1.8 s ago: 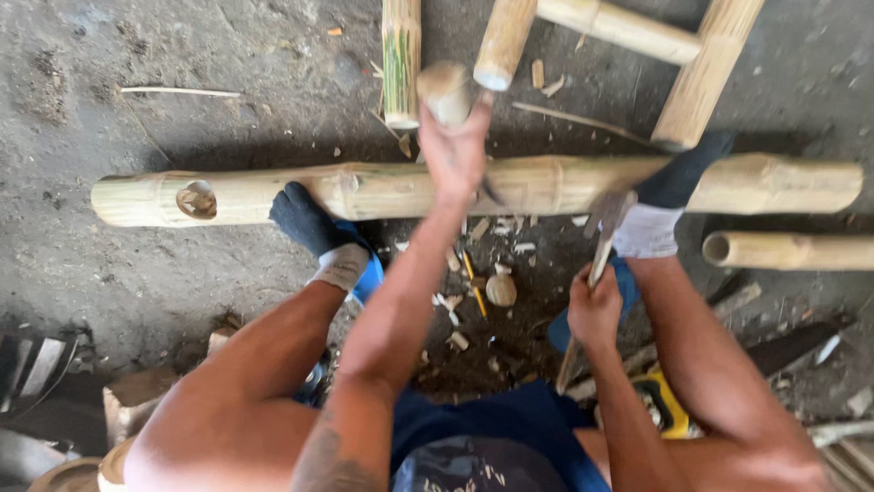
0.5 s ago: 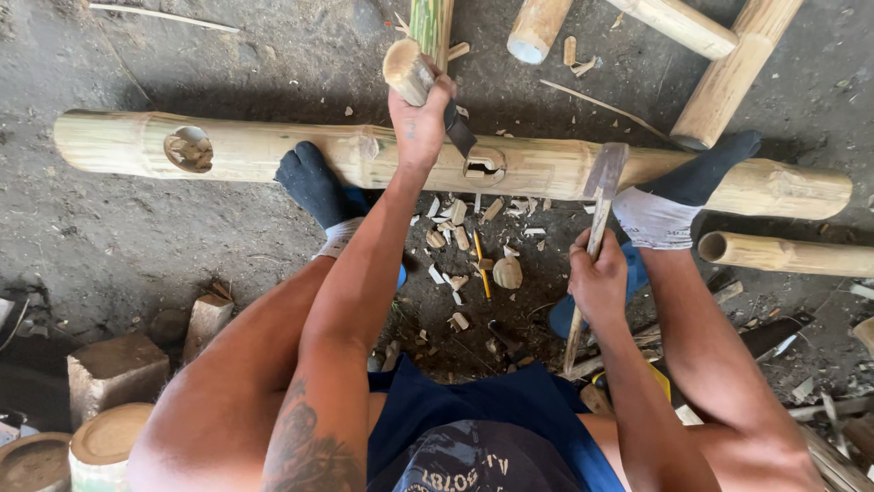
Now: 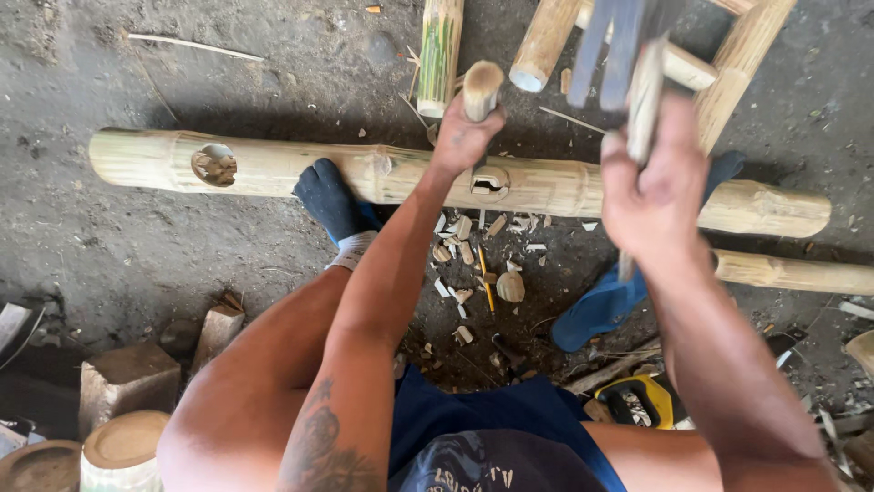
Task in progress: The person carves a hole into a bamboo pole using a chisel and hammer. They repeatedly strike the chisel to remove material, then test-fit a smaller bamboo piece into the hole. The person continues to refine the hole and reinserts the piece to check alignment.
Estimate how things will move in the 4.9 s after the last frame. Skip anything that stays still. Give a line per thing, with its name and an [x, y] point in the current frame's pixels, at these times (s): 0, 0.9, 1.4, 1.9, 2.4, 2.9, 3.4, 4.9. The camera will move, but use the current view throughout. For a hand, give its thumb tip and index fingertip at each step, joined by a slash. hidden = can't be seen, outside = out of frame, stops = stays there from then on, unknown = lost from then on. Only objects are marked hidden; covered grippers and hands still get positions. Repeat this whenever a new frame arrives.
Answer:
wooden-handled chisel: [479, 109] [486, 191] [480, 85] [492, 84] [496, 90] [494, 95] [501, 108] [495, 114]
claw hammer with wooden handle: [642, 109] [517, 168] [605, 167] [678, 118] [695, 91] [724, 145] [622, 77] [722, 91]
left hand: [500, 112]/[495, 97] [506, 189]/[507, 178] [500, 72]/[501, 61] [513, 84]/[511, 60] [513, 95]/[511, 66] [513, 99]/[507, 72] [511, 119]/[506, 96] [509, 129]/[511, 89]
right hand: [624, 141]/[638, 118] [543, 191]/[547, 172] [601, 193]/[601, 183] [661, 151]/[668, 126] [660, 72]/[660, 75] [670, 65]/[683, 34] [596, 124]/[607, 106] [684, 115]/[692, 103]

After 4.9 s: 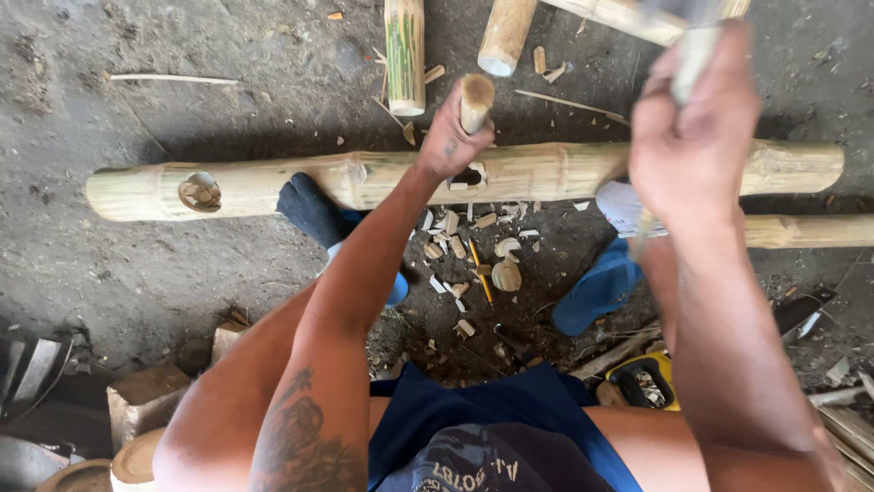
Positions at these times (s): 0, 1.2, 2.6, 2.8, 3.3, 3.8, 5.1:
wooden-handled chisel: [472, 112] [490, 144] [467, 142] [468, 148] [460, 161] [499, 163] [439, 166]
claw hammer with wooden handle: [691, 68] [561, 167] [597, 139] [506, 156] [505, 189] [580, 164] [504, 94]
left hand: [489, 125]/[485, 84] [512, 162]/[507, 141] [491, 143]/[472, 122] [489, 151]/[478, 131] [484, 158]/[473, 127] [520, 181]/[510, 145] [467, 159]/[444, 143]
right hand: [654, 98]/[660, 84] [552, 196]/[557, 185] [554, 169]/[574, 135] [522, 191]/[527, 168] [517, 208]/[529, 184] [572, 198]/[579, 181] [538, 158]/[539, 131]

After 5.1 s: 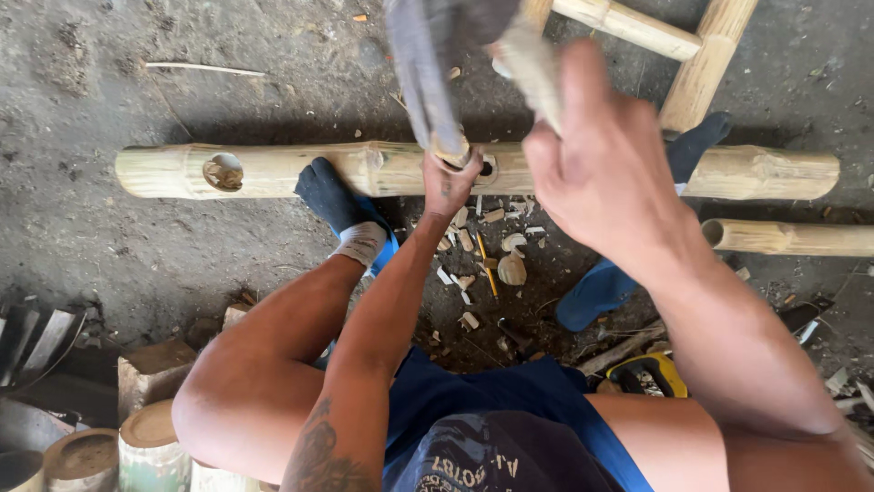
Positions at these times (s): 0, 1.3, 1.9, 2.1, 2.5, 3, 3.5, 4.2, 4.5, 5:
wooden-handled chisel: [452, 156] [480, 99] [489, 75] [490, 80] [506, 82] [496, 78] [497, 83] [520, 152] [505, 123] [483, 101]
claw hammer with wooden handle: [526, 68] [593, 201] [590, 193] [589, 185] [596, 52] [632, 55] [632, 59] [550, 141] [593, 131] [634, 101]
left hand: [479, 149]/[458, 133] [493, 76]/[473, 46] [511, 62]/[490, 41] [510, 70]/[493, 49] [524, 80]/[505, 55] [516, 78]/[496, 60] [519, 85]/[498, 69] [535, 150]/[522, 115] [520, 133]/[512, 102] [505, 93]/[491, 80]
right hand: [554, 130]/[556, 103] [588, 213]/[588, 208] [584, 213]/[582, 208] [582, 206]/[582, 201] [595, 98]/[603, 76] outside [575, 64]/[576, 36] [569, 168]/[576, 149] [586, 144]/[600, 140] [625, 138]/[629, 123]

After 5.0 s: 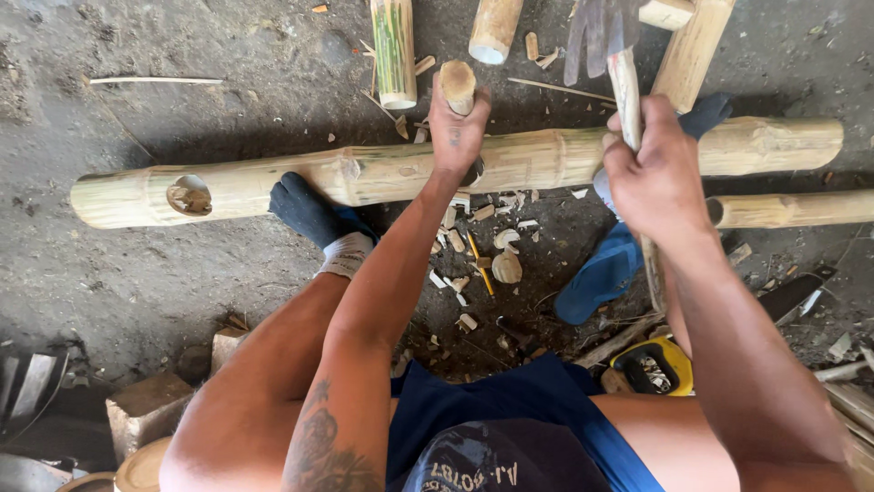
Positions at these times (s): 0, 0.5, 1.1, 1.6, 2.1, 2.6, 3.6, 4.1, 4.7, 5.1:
wooden-handled chisel: [460, 100] [468, 98] [485, 119] [485, 124] [480, 146] [459, 116] [492, 154] [491, 158] [471, 133] [464, 116]
claw hammer with wooden handle: [625, 96] [638, 51] [713, 24] [669, 35] [583, 161] [605, 153] [543, 156] [538, 157] [543, 172] [576, 180]
left hand: [484, 89]/[467, 76] [490, 90]/[472, 76] [509, 115]/[490, 99] [512, 121]/[491, 109] [506, 136]/[468, 105] [490, 112]/[479, 96] [512, 150]/[508, 129] [508, 163]/[503, 140] [493, 139]/[476, 117] [494, 114]/[484, 98]
right hand: [618, 138]/[621, 120] [626, 80]/[645, 36] [631, 75]/[682, 1] [645, 74]/[660, 34] [582, 178]/[593, 175] [602, 180]/[603, 173] [565, 180]/[576, 148] [562, 184]/[569, 150] [553, 209]/[564, 187] [574, 205]/[578, 196]

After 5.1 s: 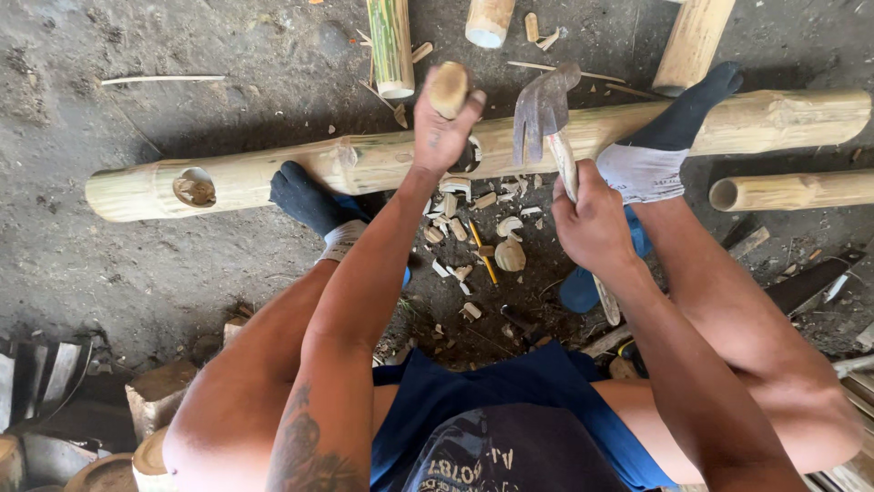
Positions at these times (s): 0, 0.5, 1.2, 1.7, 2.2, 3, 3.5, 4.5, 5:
wooden-handled chisel: [449, 101] [472, 111] [468, 128] [470, 157] [482, 146] [401, 126] [408, 136] [468, 162] [479, 105]
claw hammer with wooden handle: [564, 164] [573, 144] [516, 130] [512, 170] [560, 170] [533, 158] [429, 117] [559, 157] [551, 174]
left hand: [480, 98]/[469, 82] [499, 116]/[494, 96] [491, 140]/[484, 106] [488, 159]/[487, 134] [504, 132]/[466, 116] [432, 116]/[412, 111] [442, 132]/[418, 114] [490, 162]/[475, 143] [501, 128]/[490, 94]
right hand: [563, 190]/[567, 180] [571, 176]/[584, 162] [547, 168]/[557, 133] [532, 206]/[544, 184] [558, 193]/[565, 187] [534, 187]/[543, 171] [479, 154]/[480, 143] [529, 196]/[555, 162] [552, 199]/[554, 187]

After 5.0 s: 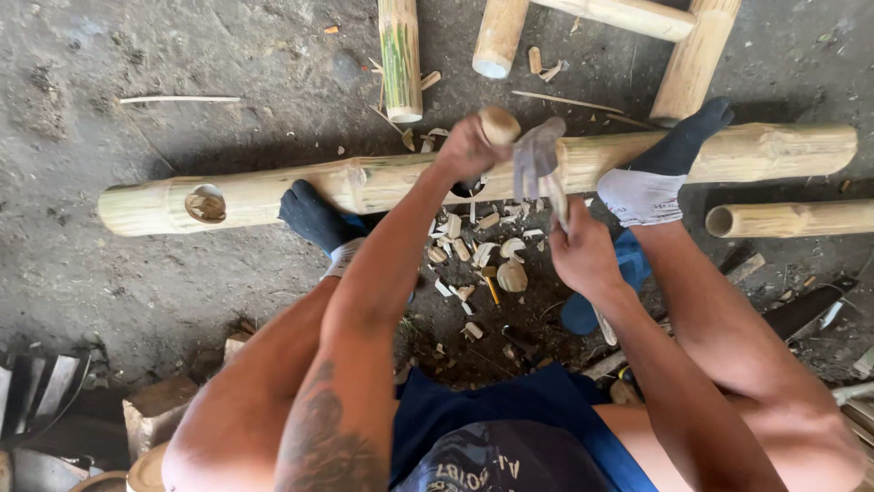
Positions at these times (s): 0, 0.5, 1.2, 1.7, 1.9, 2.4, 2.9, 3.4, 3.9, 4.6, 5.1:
wooden-handled chisel: [492, 137] [458, 138] [449, 158] [468, 177] [468, 183] [467, 190] [473, 203] [483, 208] [441, 130] [441, 148] [454, 160]
claw hammer with wooden handle: [559, 202] [564, 194] [493, 141] [521, 161] [507, 183] [548, 195] [544, 227] [536, 250] [558, 188] [491, 133] [498, 152]
left hand: [512, 159]/[502, 128] [488, 137]/[469, 116] [482, 155]/[472, 139] [490, 172]/[476, 158] [494, 179]/[480, 157] [502, 201]/[494, 176] [500, 218]/[492, 198] [502, 222]/[496, 200] [465, 121]/[443, 101] [475, 150]/[464, 126] [481, 170]/[467, 149]
right hand: [560, 226]/[562, 215] [562, 218]/[561, 211] [537, 178]/[537, 156] [552, 202]/[560, 181] [533, 210]/[540, 192] [552, 221]/[562, 186] [545, 243]/[557, 225] [535, 260]/[546, 241] [549, 204]/[558, 195] [524, 166]/[527, 142] [530, 194]/[540, 170]

